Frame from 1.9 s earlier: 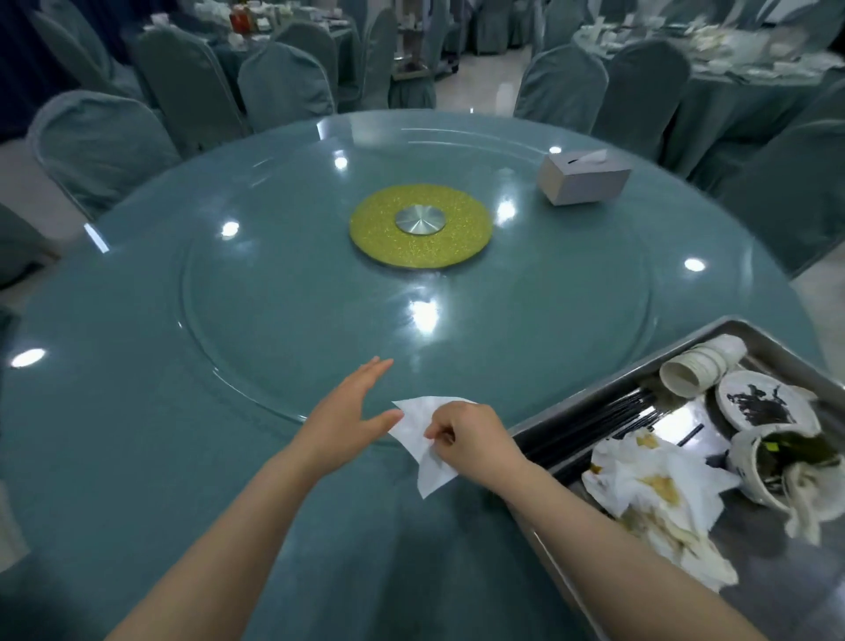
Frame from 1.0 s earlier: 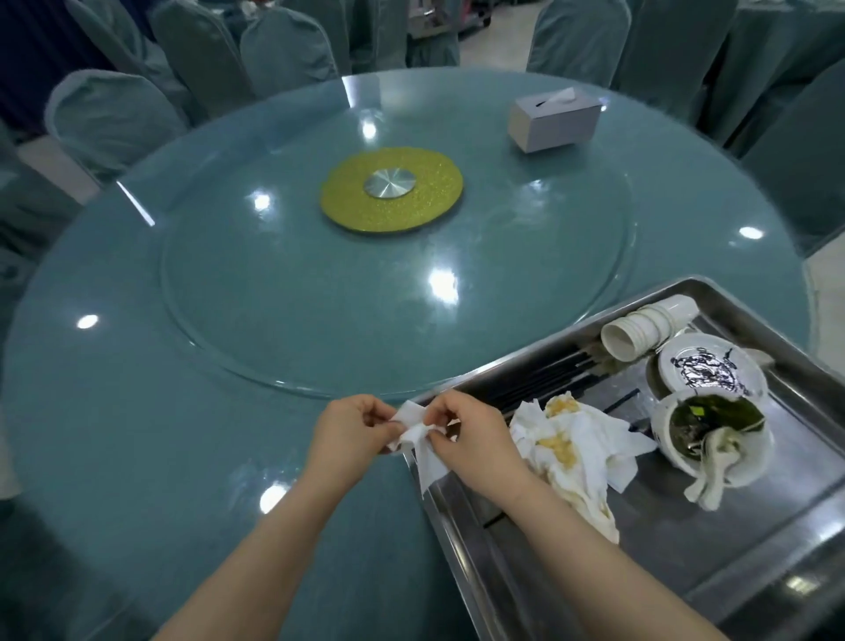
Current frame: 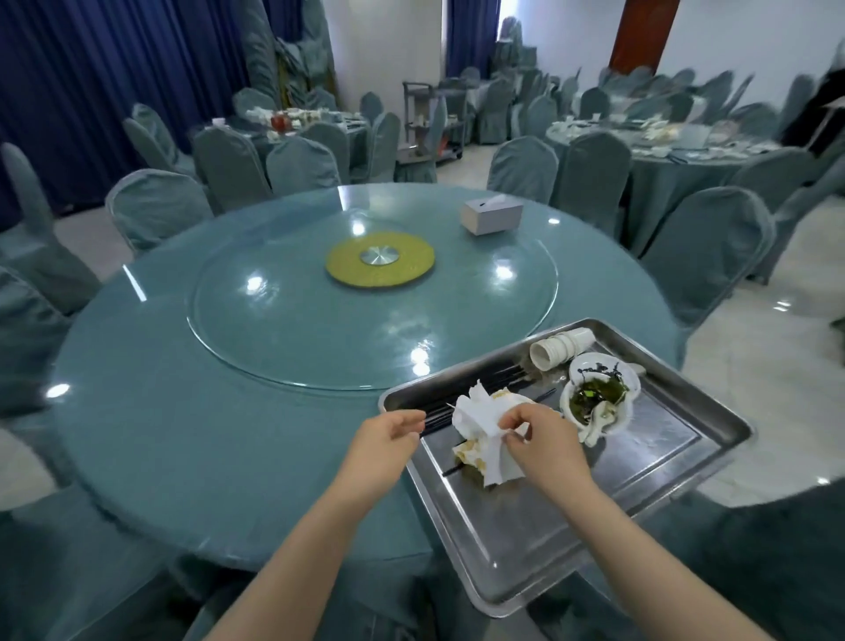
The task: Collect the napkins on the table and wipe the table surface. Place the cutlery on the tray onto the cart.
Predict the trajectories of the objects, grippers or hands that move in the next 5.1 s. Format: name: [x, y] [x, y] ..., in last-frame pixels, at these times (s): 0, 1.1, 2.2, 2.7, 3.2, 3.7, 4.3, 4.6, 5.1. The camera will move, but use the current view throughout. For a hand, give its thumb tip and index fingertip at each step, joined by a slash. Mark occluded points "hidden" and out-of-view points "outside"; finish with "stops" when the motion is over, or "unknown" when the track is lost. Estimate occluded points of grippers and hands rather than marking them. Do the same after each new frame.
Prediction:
white paper napkin: [494, 430] [546, 434] [546, 434] [539, 436] [558, 451] [641, 446] outside outside outside
steel tray of dirty tableware: [552, 447] [552, 447] [550, 444] [534, 453] [542, 463] [614, 454] outside outside outside
left hand: [410, 436]/[425, 414] [481, 455]/[491, 441] [430, 401]/[442, 389] [452, 379]/[448, 369] [463, 396]/[464, 381] [513, 387]/[529, 358] [812, 382]/[836, 343] outside outside
right hand: [506, 432]/[499, 428] [653, 507]/[649, 495] [650, 465]/[658, 469] [608, 504]/[669, 489] [638, 511]/[693, 493] [767, 518]/[807, 478] outside outside outside

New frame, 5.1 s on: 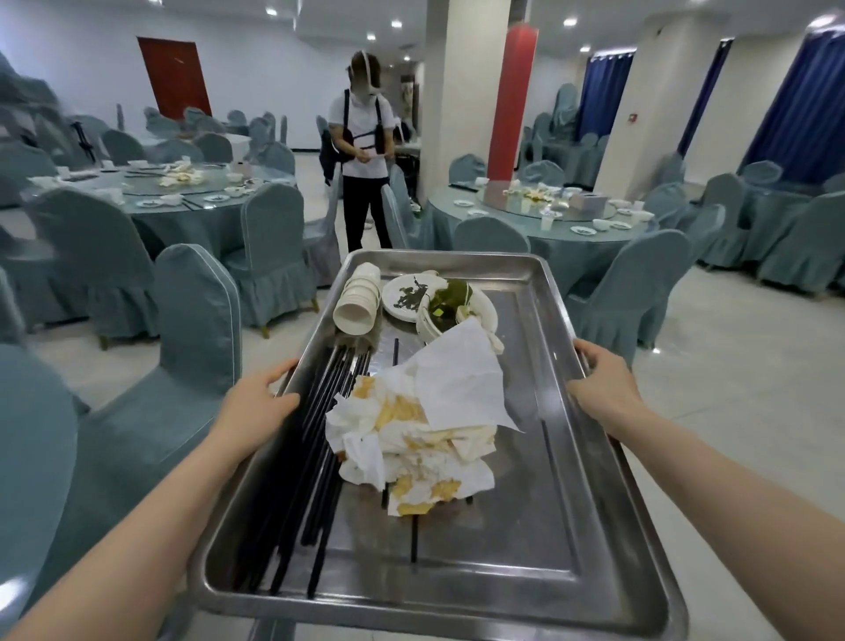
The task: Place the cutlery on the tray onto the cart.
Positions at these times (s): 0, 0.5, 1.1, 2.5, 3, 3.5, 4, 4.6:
white paper napkin: [458, 378] [400, 284] [313, 217] [125, 171] [18, 162] outside outside outside
steel tray of dirty tableware: [440, 412] [396, 305] [309, 235] [124, 182] [17, 175] outside outside outside
left hand: [294, 400]/[300, 360] [299, 315]/[292, 290] [240, 239]/[231, 222] [85, 189]/[66, 180] outside outside outside outside
right hand: [568, 387]/[569, 338] [470, 281]/[463, 256] [359, 213]/[355, 195] [151, 167]/[135, 157] [50, 159]/[36, 149] outside outside outside

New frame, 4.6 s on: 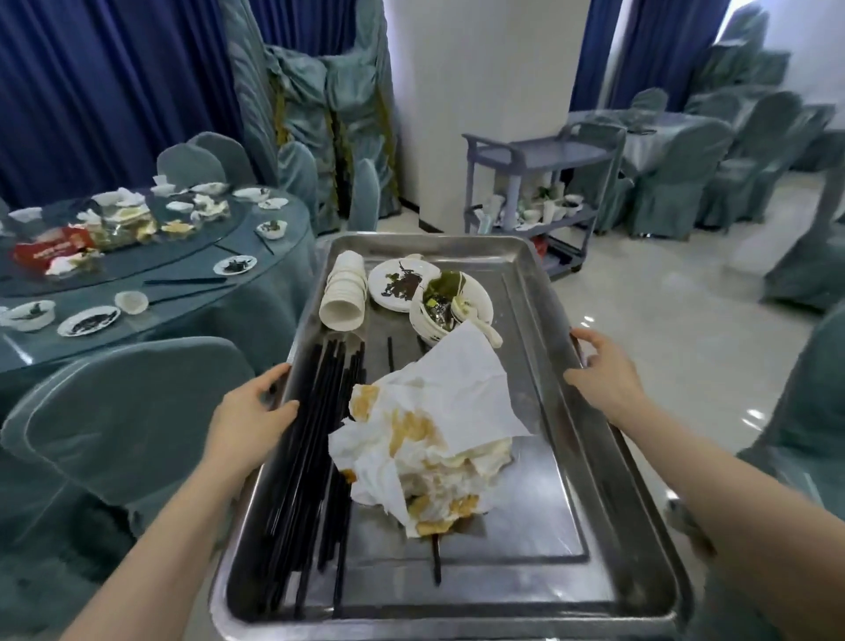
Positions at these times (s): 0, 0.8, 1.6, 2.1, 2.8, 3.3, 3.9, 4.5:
white paper napkin: [462, 390] [624, 232] [631, 156] [604, 138] [579, 138] [573, 146] [564, 147] [544, 139]
steel tray of dirty tableware: [438, 410] [607, 244] [621, 162] [595, 142] [574, 142] [569, 149] [561, 151] [548, 141]
left hand: [294, 402]/[291, 362] [531, 226]/[531, 209] [572, 152]/[570, 143] [557, 132]/[553, 126] [542, 133]/[537, 129] [537, 144]/[532, 142] [527, 144]/[522, 144] [513, 144]/[512, 142]
right hand: [567, 374]/[569, 332] [692, 234]/[699, 215] [675, 154]/[680, 143] [638, 138]/[642, 129] [606, 139]/[608, 133] [599, 143]/[602, 138] [592, 152]/[597, 146] [569, 155]/[576, 150]

